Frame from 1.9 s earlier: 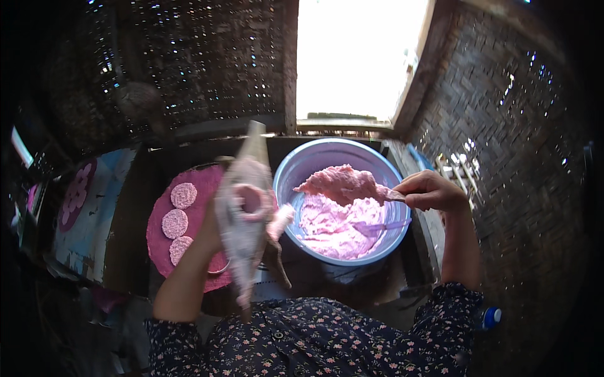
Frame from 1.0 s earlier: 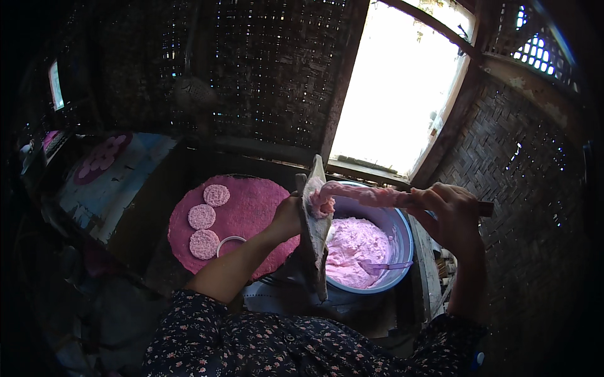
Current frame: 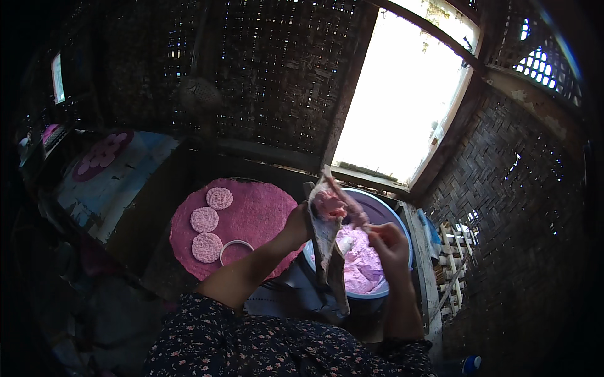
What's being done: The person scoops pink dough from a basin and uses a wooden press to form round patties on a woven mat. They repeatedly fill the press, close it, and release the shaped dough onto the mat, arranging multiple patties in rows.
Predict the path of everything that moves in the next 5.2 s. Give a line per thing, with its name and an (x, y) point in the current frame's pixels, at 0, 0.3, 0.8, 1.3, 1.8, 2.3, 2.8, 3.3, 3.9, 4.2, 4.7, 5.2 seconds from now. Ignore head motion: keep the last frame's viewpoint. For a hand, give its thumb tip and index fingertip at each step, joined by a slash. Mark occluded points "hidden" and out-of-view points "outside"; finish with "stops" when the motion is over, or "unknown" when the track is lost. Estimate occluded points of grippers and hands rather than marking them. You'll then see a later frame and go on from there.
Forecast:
wooden press with dough barrel: (325, 209) (304, 206) (306, 207) (278, 189) (234, 202) (224, 238) (225, 237) (239, 243) (228, 260) (259, 244) (251, 249) (253, 232)
wooden plunger with white piston: (333, 259) (318, 252) (318, 253) (303, 240) (293, 238) (274, 227) (276, 217) (249, 224) (261, 216) (284, 210) (270, 222) (266, 210)
dough-coated wooden spatula: (359, 217) (372, 240) (351, 236) (367, 239) (366, 288) stops
left hand: (327, 211)/(332, 199) (316, 211)/(323, 199) (315, 212)/(319, 202) (294, 202)/(291, 190) (253, 221)/(258, 189) (222, 246)/(223, 214) (232, 246)/(231, 226) (245, 258)/(242, 238) (171, 197)/(190, 107) (215, 169)/(227, 137) (192, 180)/(211, 171) (195, 171)/(210, 165)
right hand: (370, 234)/(372, 230) (374, 253)/(381, 251) (363, 247)/(371, 243) (375, 261)/(382, 259) (352, 242)/(282, 247) (288, 213)/(270, 208) (266, 239)/(286, 184) (248, 272)/(242, 217) (337, 242)/(278, 286) (338, 220)/(298, 265) (305, 227)/(290, 260) (296, 223)/(290, 240)

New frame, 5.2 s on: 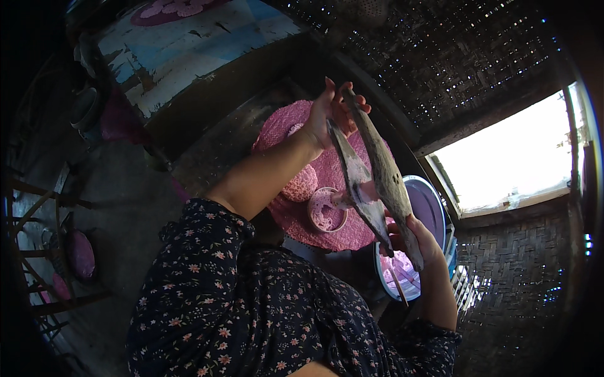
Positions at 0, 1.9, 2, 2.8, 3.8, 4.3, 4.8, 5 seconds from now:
wooden press with dough barrel: (360, 190) (216, 148) (215, 149) (215, 143) (355, 165) (351, 167) (356, 160) (350, 169)
wooden plunger with white piston: (388, 179) (185, 122) (184, 123) (185, 116) (381, 153) (367, 155) (373, 150) (368, 161)
round ring mold: (327, 209) (323, 215) (325, 215) (329, 173) (336, 170) stops
left hand: (322, 77)/(348, 84) (221, 109)/(229, 126) (220, 109)/(228, 127) (227, 93)/(232, 120) (329, 44)/(374, 59) (313, 66)/(345, 75) (315, 65)/(346, 72) (310, 76)/(342, 85)
right hand: (412, 216)/(383, 216) (345, 211)/(350, 212) (346, 211)/(352, 212) (351, 172)/(356, 174) (406, 186)/(363, 201) (396, 180)/(372, 205) (396, 172)/(386, 201) (393, 186)/(383, 215)

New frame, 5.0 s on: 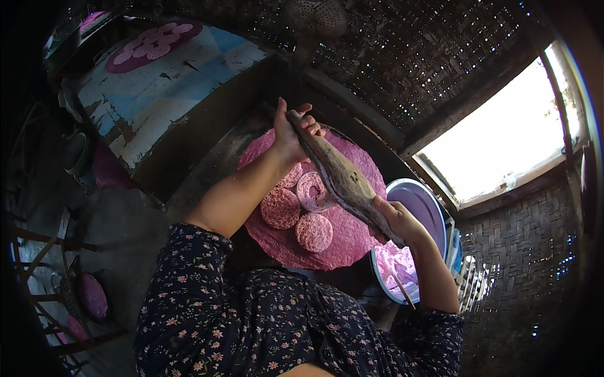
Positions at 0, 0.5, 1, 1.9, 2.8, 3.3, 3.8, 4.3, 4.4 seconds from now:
wooden press with dough barrel: (330, 187) (351, 164) (393, 234) (371, 211) (198, 191) (284, 241) (381, 211) (397, 234) (399, 238)
wooden plunger with white piston: (346, 176) (368, 151) (432, 221) (428, 227) (290, 215) (336, 242) (382, 255) (394, 269) (395, 273)
dough-coated wooden spatula: (401, 287) hidden hidden hidden (375, 276) (366, 258) (426, 243) (450, 253) (451, 254)
left hand: (278, 100)/(310, 104) (293, 50)/(328, 73) (390, 246)/(391, 229) (383, 205)/(391, 184) (176, 219)/(226, 167) (264, 270)/(309, 211) (382, 233)/(391, 214) (394, 255)/(405, 229) (396, 258)/(407, 230)
right hand: (375, 196)/(371, 226) (386, 184)/(369, 197) (417, 228)/(449, 202) (398, 257)/(406, 252) (389, 288)/(387, 288) (374, 277)/(371, 279) (444, 282)/(427, 272) (473, 280)/(478, 266) (470, 280)/(476, 262)

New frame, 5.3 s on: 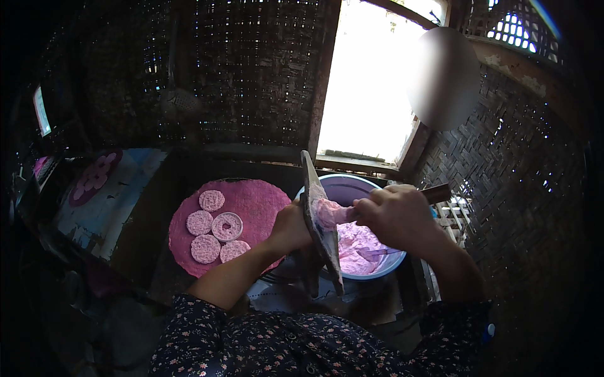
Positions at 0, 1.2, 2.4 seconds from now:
wooden press with dough barrel: (319, 215) (312, 217) (304, 207)
wooden plunger with white piston: (311, 266) (332, 244) (325, 250)
dough-coated wooden spatula: (351, 214) (371, 200) (359, 203)
left hand: (324, 229)/(316, 204) (315, 229)/(314, 207) (302, 213)/(306, 202)
right hand: (360, 217)/(368, 210) (382, 198)/(393, 196) (368, 214)/(375, 209)

